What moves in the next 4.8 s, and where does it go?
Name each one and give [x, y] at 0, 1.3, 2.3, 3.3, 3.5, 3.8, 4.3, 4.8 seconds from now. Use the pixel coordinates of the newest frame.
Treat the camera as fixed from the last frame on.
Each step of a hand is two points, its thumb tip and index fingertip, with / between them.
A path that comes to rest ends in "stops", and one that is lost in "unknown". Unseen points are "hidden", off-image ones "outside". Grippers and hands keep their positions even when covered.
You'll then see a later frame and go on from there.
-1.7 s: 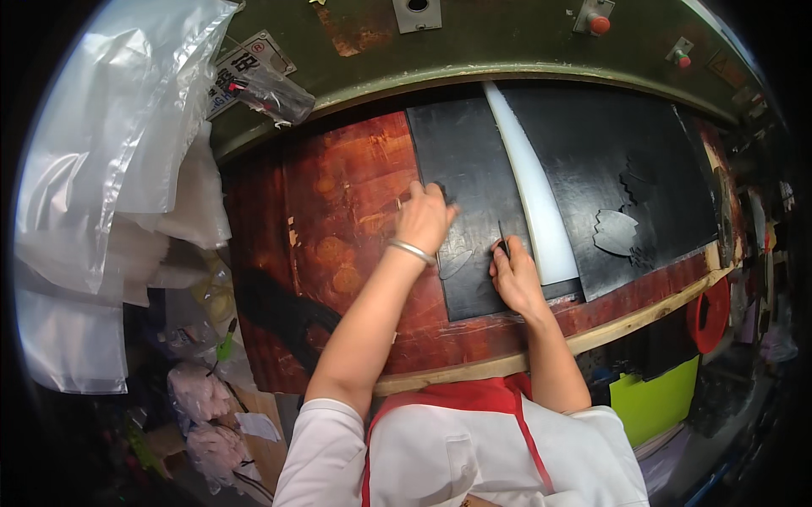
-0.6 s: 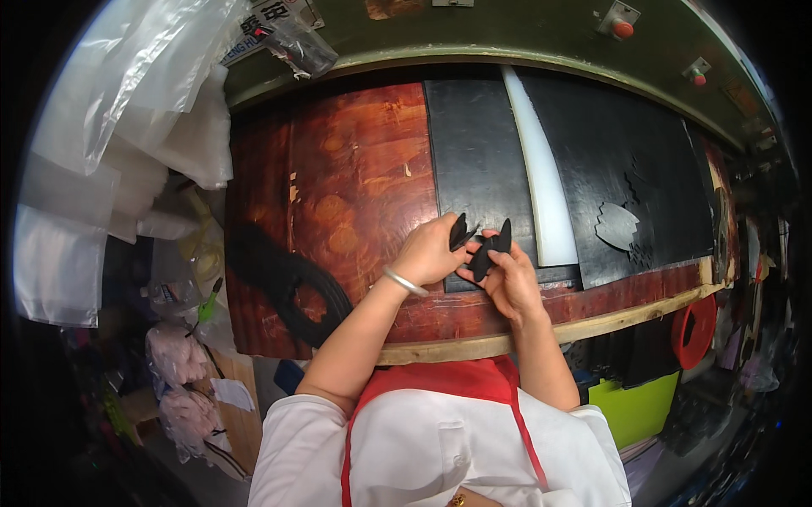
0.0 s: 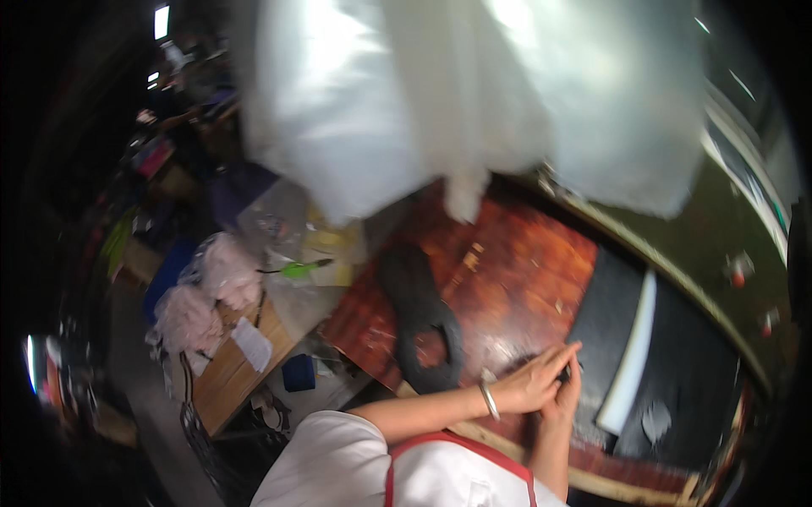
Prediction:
small black rubber pieces: [565, 373] [539, 360] hidden [490, 369] [490, 369] [490, 369] hidden hidden
clear plastic bag: hidden [296, 154] [366, 268] [280, 385] [267, 391] [259, 393] [244, 397] [228, 371]
left hand: [555, 378]/[575, 337] [293, 113]/[284, 99] [372, 310]/[363, 305] [252, 379]/[263, 388] [235, 388]/[247, 392] [232, 388]/[240, 391] [227, 389]/[237, 394] [234, 379]/[235, 380]
right hand: [573, 356]/[562, 348] [522, 375]/[565, 347] [456, 341]/[459, 332] [290, 403]/[267, 388] [272, 407]/[254, 393] [262, 406]/[244, 393] [241, 386]/[230, 374] [238, 358]/[237, 362]

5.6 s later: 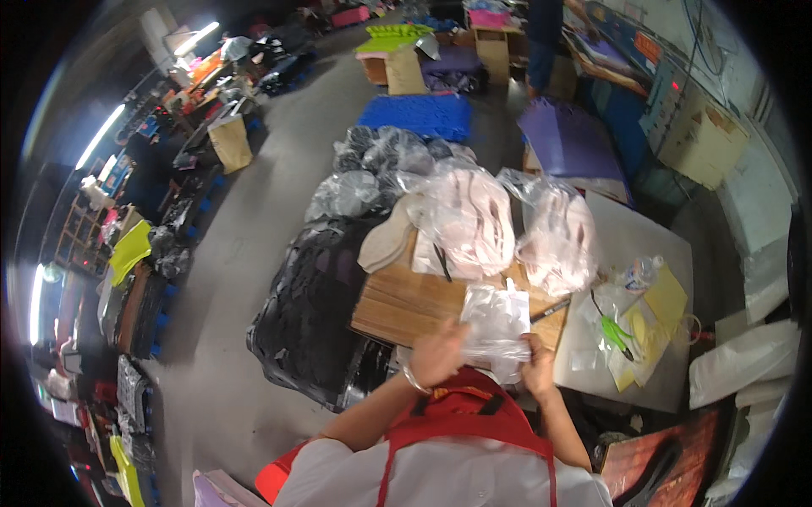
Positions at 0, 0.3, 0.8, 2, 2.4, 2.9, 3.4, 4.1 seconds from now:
clear plastic bag: [492, 336] [473, 339] [484, 384] [479, 342] [473, 340] [460, 322] [460, 317] hidden
stack of black sole cutouts: [653, 475] [653, 475] [653, 475] [653, 475] [653, 475] [653, 475] [653, 475] [632, 497]
left hand: [462, 353]/[465, 336] [413, 328]/[417, 312] [446, 373]/[445, 362] [438, 343]/[441, 340] [452, 339]/[454, 311] [452, 326]/[458, 311] [442, 317]/[455, 302] [650, 465]/[666, 455]
right hand: [519, 357]/[515, 337] [542, 360]/[545, 336] [536, 384]/[555, 348] [528, 337]/[521, 340] [492, 376]/[492, 368] [471, 341]/[473, 338] [495, 393]/[497, 388] outside

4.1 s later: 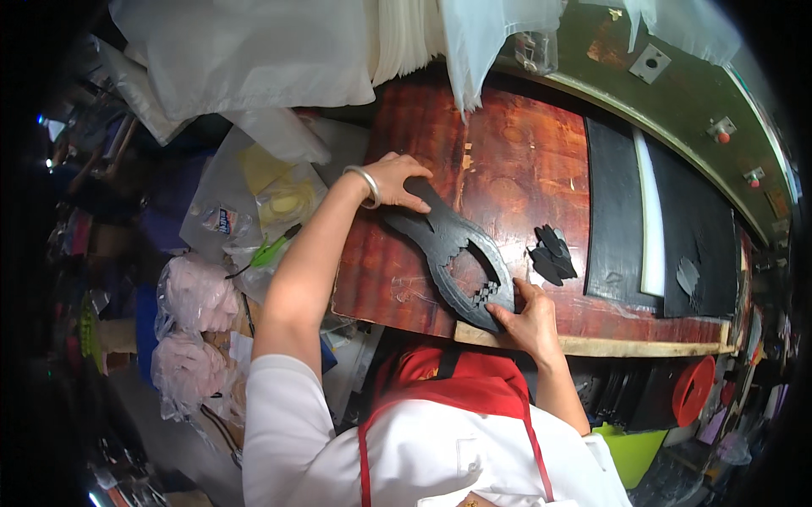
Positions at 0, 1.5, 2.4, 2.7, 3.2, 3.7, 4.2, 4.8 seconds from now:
small black rubber pieces: [552, 255] [552, 255] [552, 255] [552, 255] [552, 255] [552, 255] [547, 252] [528, 271]
clear plastic bag: hidden [236, 404] [270, 387] [261, 389] [244, 397] stops
stack of black sole cutouts: [450, 251] [305, 394] [268, 390] [260, 390] [249, 396] stops
left hand: [420, 211]/[425, 174] [287, 427]/[276, 409] [242, 403]/[248, 401] [243, 409]/[231, 405] [245, 422]/[234, 409] [312, 355]/[308, 342] [523, 265]/[544, 227] [512, 276]/[522, 264]
right hand: [492, 307]/[512, 283] [344, 369]/[338, 343] [288, 374]/[296, 356] [293, 382]/[287, 355] [276, 384]/[270, 372] [409, 318]/[409, 310] [540, 274]/[564, 236] [529, 283]/[531, 274]

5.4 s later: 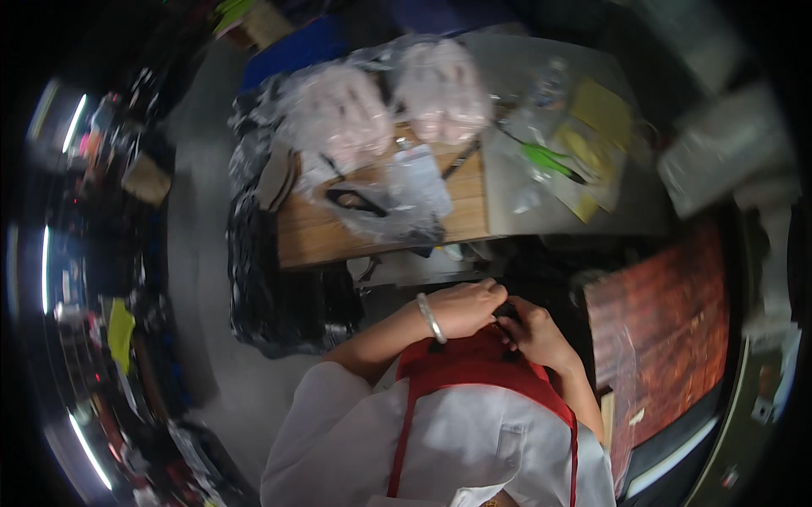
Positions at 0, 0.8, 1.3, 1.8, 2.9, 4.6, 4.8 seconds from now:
clear plastic bag: [381, 205] [375, 209] [355, 194] [369, 200] hidden [466, 378] [466, 378]
stack of black sole cutouts: [376, 209] [376, 209] [361, 203] [390, 200] stops
jagged black rubber scraps: hidden hidden hidden hidden outside [652, 484] [649, 499]
left hand: [492, 318]/[493, 300] [353, 219]/[346, 188] [295, 228]/[293, 213] [289, 176]/[289, 167] [615, 506]/outside [643, 485]/[655, 468] [649, 498]/[657, 483]
right hand: [500, 320]/[500, 312] [400, 221]/[407, 187] [393, 217]/[396, 190] [505, 302]/[495, 310] outside outside/[650, 506] outside/[641, 506]

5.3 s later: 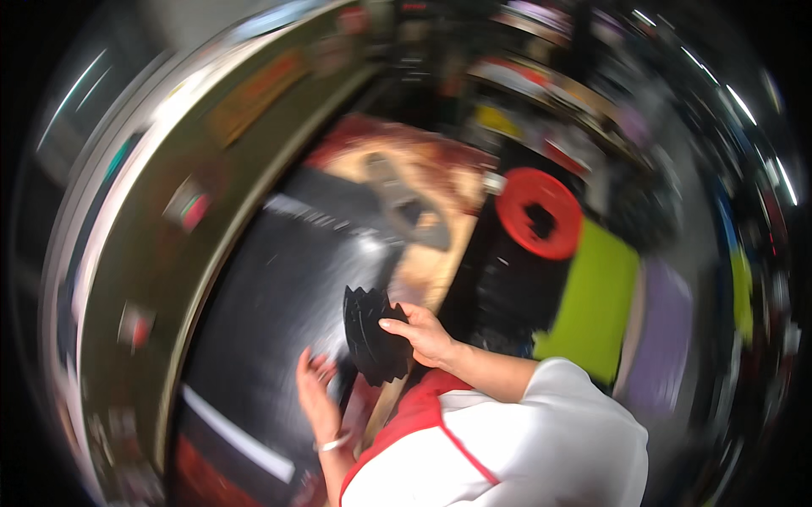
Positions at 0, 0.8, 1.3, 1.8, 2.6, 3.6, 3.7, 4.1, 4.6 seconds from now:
jagged black rubber scraps: [376, 335] [550, 208] hidden hidden hidden hidden hidden hidden hidden
sole-shaped metal cutting die: [406, 203] [406, 203] [397, 198] [377, 215] [225, 397] [210, 371] [209, 369] [205, 360] [229, 385]
glossy black rubber sheet: [285, 330] [285, 330] [299, 330] [290, 322] [307, 311] stops
red-brown wooden sliding board: [311, 342] [311, 342] [311, 342] [311, 342] [282, 411] [243, 365] [242, 365] [242, 370] [257, 405]
left hand: [305, 370]/[307, 350] [308, 377]/[298, 364] [306, 442]/[280, 443] [278, 431]/[253, 433] [269, 429]/[239, 434] [222, 403]/[221, 403] [222, 404]/[222, 404] [236, 409]/[240, 413] [239, 430]/[228, 425]
right hand: [385, 320]/[383, 309] [462, 247]/[464, 243] [432, 247]/[424, 201] [418, 254]/[414, 212] [269, 422]/[238, 399] [209, 205]/[230, 160] [220, 220]/[237, 174] [287, 312]/[286, 309] [258, 415]/[218, 379]

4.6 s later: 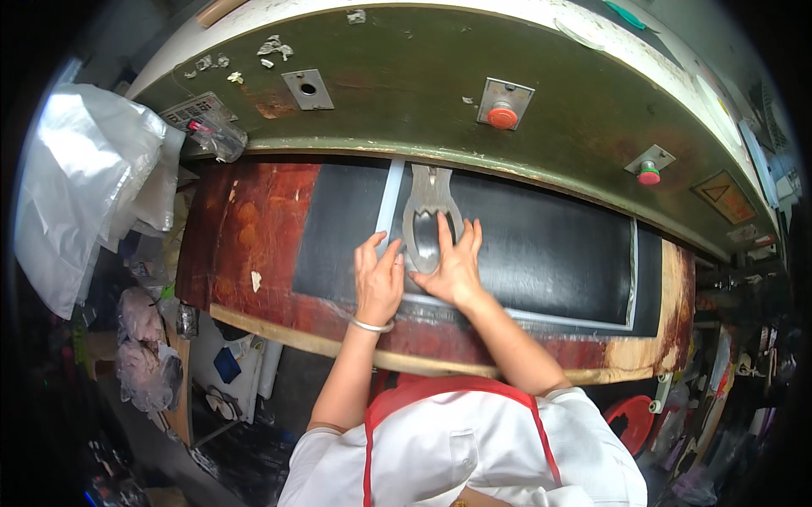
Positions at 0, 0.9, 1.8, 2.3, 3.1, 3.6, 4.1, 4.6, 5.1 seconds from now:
sole-shaped metal cutting die: [431, 218] [490, 254] [502, 200] [498, 215] [491, 241] [538, 273] [529, 275] [485, 235] [489, 204]
red-brown wooden sliding board: [438, 273] [438, 273] [473, 232] [479, 225] [443, 299] [443, 299] [443, 299] [448, 293] [472, 261]
left hand: [397, 262]/[397, 244] [402, 316]/[409, 282] [425, 251]/[425, 241] [429, 222]/[426, 225] [414, 269]/[417, 257] [488, 215]/[485, 196] [473, 219]/[458, 213] [400, 272]/[396, 267] [398, 255]/[398, 252]
right hand: [420, 273]/[448, 215] [475, 323]/[507, 276] [654, 211]/[677, 213] [557, 258]/[561, 255] [476, 305]/[510, 258] [557, 339]/[545, 293] [538, 339]/[545, 291] [474, 290]/[508, 242] [639, 176]/[676, 187]

